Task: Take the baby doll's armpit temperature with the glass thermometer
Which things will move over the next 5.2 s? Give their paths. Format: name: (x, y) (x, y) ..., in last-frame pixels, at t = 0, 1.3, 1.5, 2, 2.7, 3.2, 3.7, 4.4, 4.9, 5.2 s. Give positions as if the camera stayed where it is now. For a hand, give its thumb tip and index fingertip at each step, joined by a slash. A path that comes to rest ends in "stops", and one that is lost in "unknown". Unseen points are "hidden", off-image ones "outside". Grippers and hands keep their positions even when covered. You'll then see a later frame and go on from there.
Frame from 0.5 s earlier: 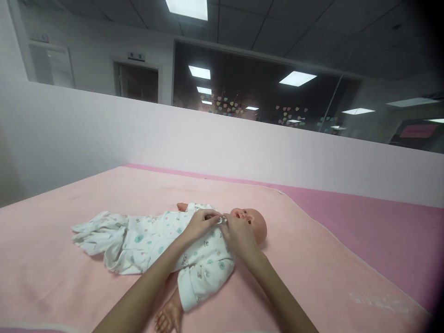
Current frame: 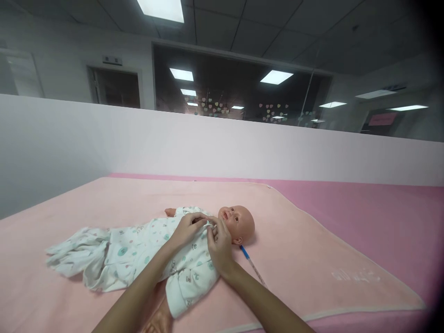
left hand: (207, 219)/(213, 218) (207, 228)/(214, 220) (207, 227)/(214, 219) (206, 223)/(212, 218) (206, 223)/(212, 217) (205, 225)/(211, 221) (204, 223)/(210, 218) (191, 226)/(196, 216) (192, 226)/(195, 231) (192, 228)/(194, 232)
right hand: (212, 227)/(207, 219) (210, 229)/(207, 223) (211, 228)/(207, 223) (210, 228)/(207, 222) (210, 229)/(208, 221) (211, 230)/(208, 222) (214, 228)/(208, 229) (209, 231)/(205, 228) (192, 234)/(192, 233) (193, 235)/(193, 234)

